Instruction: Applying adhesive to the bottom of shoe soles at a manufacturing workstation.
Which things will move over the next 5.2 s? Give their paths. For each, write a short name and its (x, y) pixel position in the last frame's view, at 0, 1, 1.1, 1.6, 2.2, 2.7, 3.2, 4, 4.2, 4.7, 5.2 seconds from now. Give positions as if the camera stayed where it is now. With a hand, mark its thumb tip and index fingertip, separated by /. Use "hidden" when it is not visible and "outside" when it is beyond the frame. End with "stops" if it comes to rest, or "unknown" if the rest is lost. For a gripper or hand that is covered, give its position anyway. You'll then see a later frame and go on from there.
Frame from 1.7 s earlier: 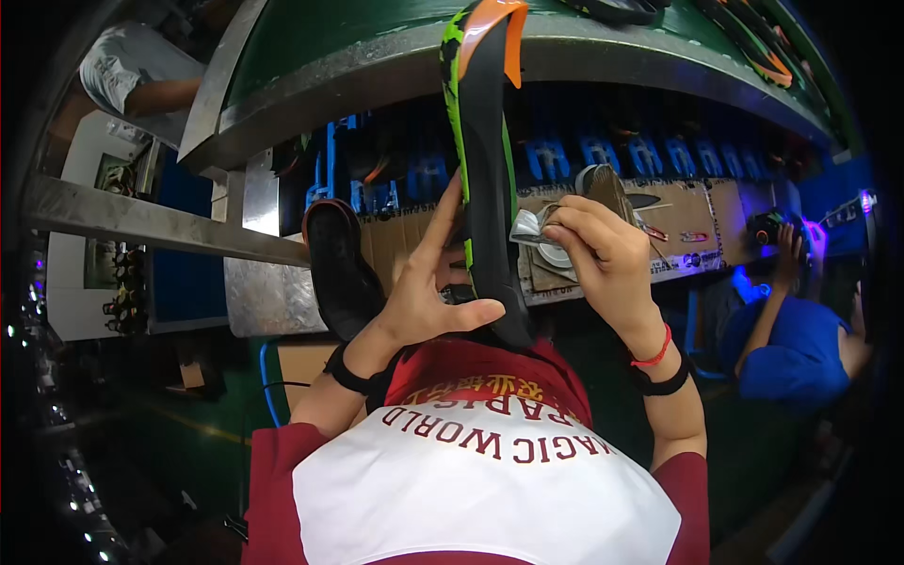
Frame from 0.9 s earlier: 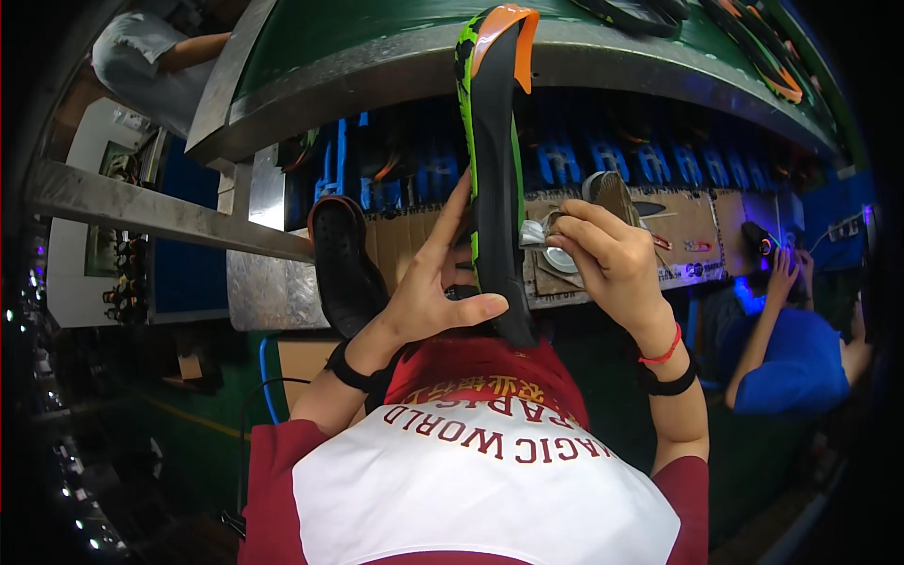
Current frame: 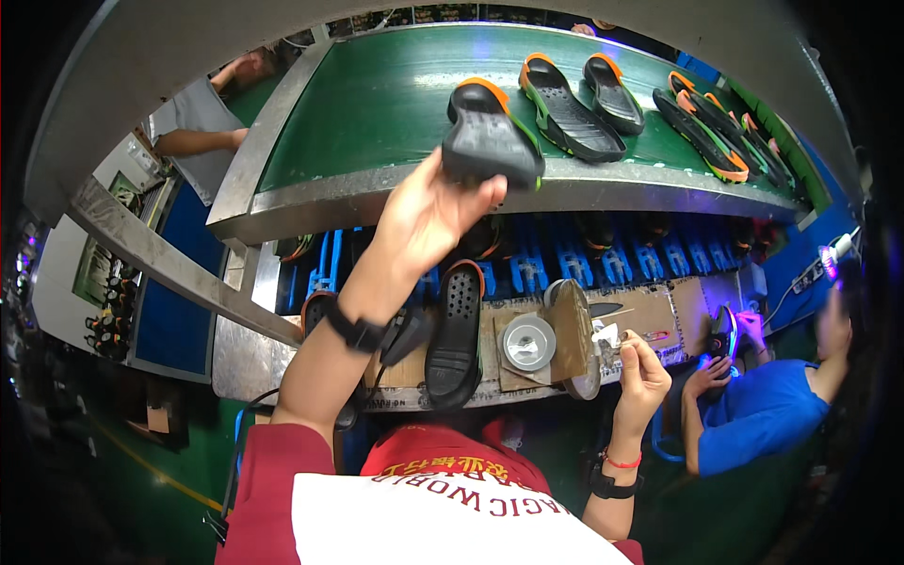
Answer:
black shoe sole with orange and green trim: (319, 311) (328, 359) (323, 360) (323, 356) (352, 336) (361, 310) (365, 307) (392, 297) (399, 297) stops
small white-tipped adhesive applicator: (606, 338) (520, 348) (522, 348) (521, 347) (521, 346) (477, 362) (478, 364) (476, 356) (475, 350) (474, 337) (476, 326)
left hand: (439, 153)/(479, 142) (307, 400)/(306, 390) (296, 384)/(305, 378) (301, 407)/(323, 372) (384, 407)/(375, 363) (438, 422)/(438, 371) (431, 413)/(447, 386) (442, 424)/(421, 327) (444, 424)/(413, 316) (448, 427)/(419, 312) (448, 432)/(422, 320)
right hand: (625, 345)/(623, 339) (519, 355)/(524, 355) (519, 353)/(525, 353) (522, 352)/(528, 351) (532, 348)/(536, 344) (501, 366)/(503, 354) (501, 364)/(502, 353) (497, 362)/(499, 350) (497, 358)/(501, 346) (497, 343)/(503, 334) (499, 335)/(507, 326)

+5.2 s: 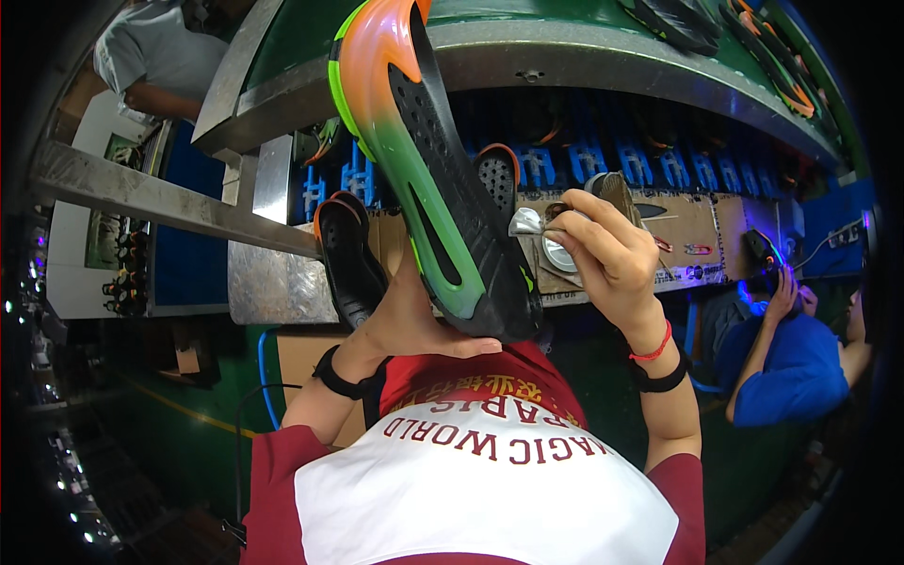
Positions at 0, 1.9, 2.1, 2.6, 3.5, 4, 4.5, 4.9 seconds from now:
black shoe sole with orange and green trim: (435, 184) (438, 358) (438, 357) (476, 218) outside outside hidden hidden
black shoe sole with orange and green trim: (497, 178) (497, 178) (497, 178) (497, 178) (497, 178) (484, 228) (487, 226) (417, 253)
small white-tipped adhesive applicator: (527, 222) (503, 296) (502, 298) (585, 233) (585, 255) (558, 247) (555, 243) (557, 238)
left hand: (490, 355)/(456, 215) (421, 263)/(458, 219) (415, 257)/(458, 221) (526, 292)/(521, 196) (507, 20)/outside (459, 272)/(458, 262) (462, 246)/(501, 251) (491, 320)/(489, 254)
right hand: (555, 233)/(567, 223) (534, 285)/(534, 279) (534, 287)/(532, 280) (612, 235)/(612, 226) (605, 265)/(607, 256) (562, 255)/(566, 255) (561, 253)/(566, 254) (573, 248)/(575, 242)

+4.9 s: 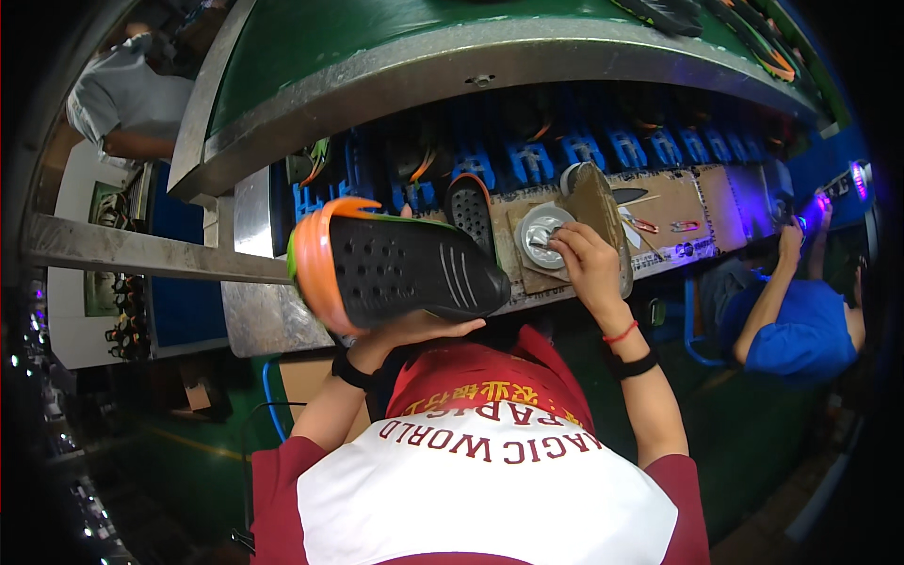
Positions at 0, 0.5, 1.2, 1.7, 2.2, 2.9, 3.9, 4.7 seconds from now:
black shoe sole with orange and green trim: (398, 271) (422, 348) (447, 348) (452, 352) (401, 349) (431, 363) (446, 366) (462, 184)
small white-tipped adhesive applicator: (538, 237) (516, 258) (509, 278) (512, 268) (525, 248) (525, 253) (508, 289) (513, 237)
left hand: (479, 329)/(470, 263) (427, 211)/(457, 213) (458, 252)/(458, 212) (470, 243)/(465, 203) (432, 218)/(458, 205) (459, 230)/(458, 208) (466, 259)/(470, 217) (494, 312)/(430, 179)
right hand: (556, 245)/(557, 239) (540, 262)/(542, 251) (535, 269)/(535, 260) (539, 260)/(537, 252) (548, 249)/(550, 238) (550, 254)/(552, 244) (540, 277)/(537, 268) (543, 242)/(548, 230)

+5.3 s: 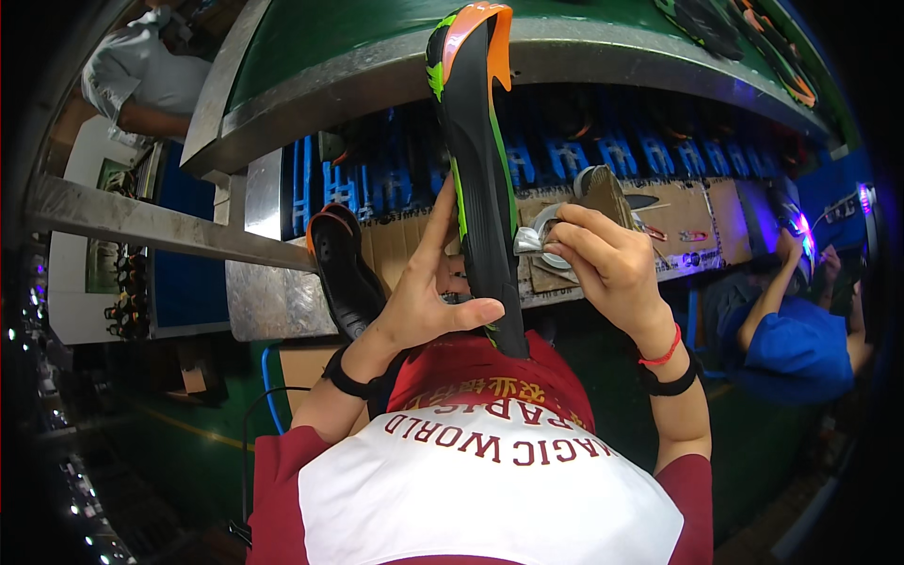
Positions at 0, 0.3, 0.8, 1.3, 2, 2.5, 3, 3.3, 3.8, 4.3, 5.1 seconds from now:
black shoe sole with orange and green trim: (482, 181) (489, 155) outside outside stops
black shoe sole with orange and green trim: (345, 270) (345, 270) (345, 270) (345, 270) (330, 276) (363, 243) (391, 179) (399, 174) (409, 177) (425, 173) (379, 198)
small white-tipped adhesive applicator: (528, 240) (549, 231) (643, 225) (558, 241) (551, 242) (552, 239) (517, 250) (518, 259) (518, 274) (507, 251) (515, 224)
left hand: (501, 311)/(452, 175) (505, 285)/(464, 165) (387, 5)/outside (377, 243)/(330, 216) (301, 302)/(342, 287) (420, 326)/(404, 272) (482, 323)/(473, 266) (486, 327)/(483, 269) (483, 329)/(472, 288) (481, 327)/(417, 176) (480, 323)/(459, 211)
right hand: (555, 244)/(563, 234) (581, 235)/(585, 222) (667, 234)/(669, 233) (573, 251)/(577, 245) (552, 246)/(558, 246) (558, 248)/(564, 246) (543, 258)/(545, 244) (544, 263)/(546, 247) (544, 271)/(544, 257) (535, 261)/(536, 244) (548, 229)/(553, 216)

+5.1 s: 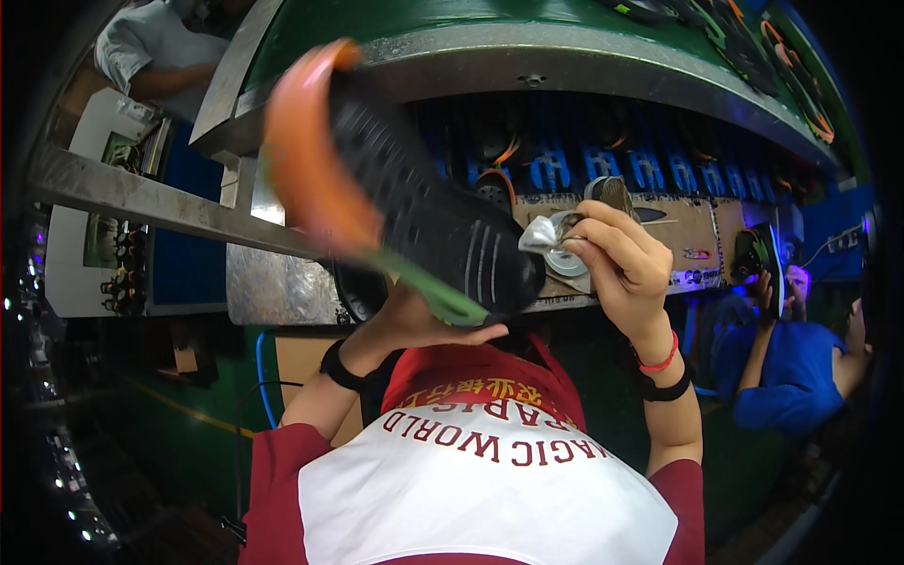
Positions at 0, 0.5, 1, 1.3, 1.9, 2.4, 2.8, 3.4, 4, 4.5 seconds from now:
black shoe sole with orange and green trim: (403, 198) (426, 361) (427, 363) (431, 363) (435, 354) (473, 103) outside outside stops
black shoe sole with orange and green trim: (494, 191) (494, 191) (494, 191) (494, 191) (494, 191) (494, 191) (494, 191) (479, 244) (455, 235) (413, 282)
small white-tipped adhesive applicator: (540, 236) (508, 288) (509, 272) (508, 282) (503, 290) (632, 224) (619, 244) (551, 250) (555, 246) (526, 253)
left hand: (494, 330)/(484, 218) (385, 254)/(450, 217) (407, 257)/(455, 218) (429, 257)/(451, 218) (399, 249)/(449, 213) (511, 239)/(475, 128) outside (456, 290)/(450, 274) (464, 305)/(472, 257) (500, 279)/(490, 207)
right hand: (572, 243)/(579, 231) (538, 285)/(541, 273) (537, 273)/(541, 260) (536, 281)/(540, 268) (535, 287)/(535, 274) (657, 232)/(654, 228) (642, 252)/(638, 248) (555, 251)/(558, 250) (556, 250)/(561, 250) (546, 263)/(551, 254)

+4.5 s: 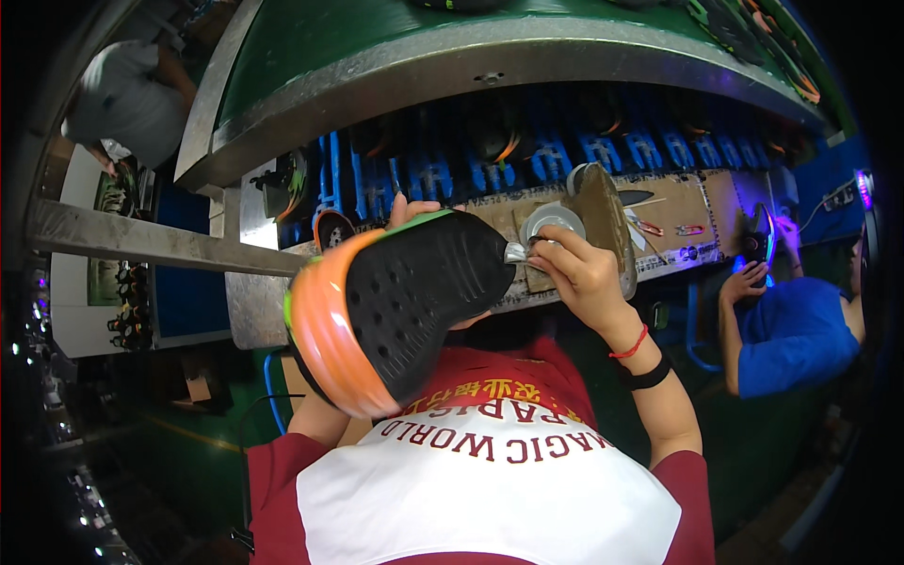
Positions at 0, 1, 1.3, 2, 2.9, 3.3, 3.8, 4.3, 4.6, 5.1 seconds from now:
black shoe sole with orange and green trim: (403, 297) (440, 354) (431, 355) (400, 338) (454, 185) (449, 185) (439, 146) outside outside hidden
black shoe sole with orange and green trim: (333, 230) (333, 230) (333, 230) (333, 230) (333, 230) (333, 230) (333, 230) (333, 230) (333, 230) (339, 274)
small white-tipped adhesive applicator: (516, 253) (498, 291) (516, 259) (529, 232) (506, 222) (502, 233) (524, 218) (577, 211) (529, 230) (540, 238)
left hand: (491, 282)/(472, 213) (468, 264)/(428, 228) (471, 248)/(441, 214) (472, 310)/(458, 232) (480, 308)/(426, 181) (473, 303)/(425, 179) (454, 268)/(421, 161) (318, 22)/(363, 5) (398, 158)/(342, 110) (346, 333)/(340, 321)
right hand: (537, 260)/(541, 250) (524, 278)/(523, 270) (536, 259)/(538, 250) (551, 241)/(555, 228) (532, 229)/(537, 216) (531, 238)/(537, 223) (558, 219)/(563, 209) (604, 216)/(610, 211) (551, 234)/(552, 227) (543, 244)/(550, 243)

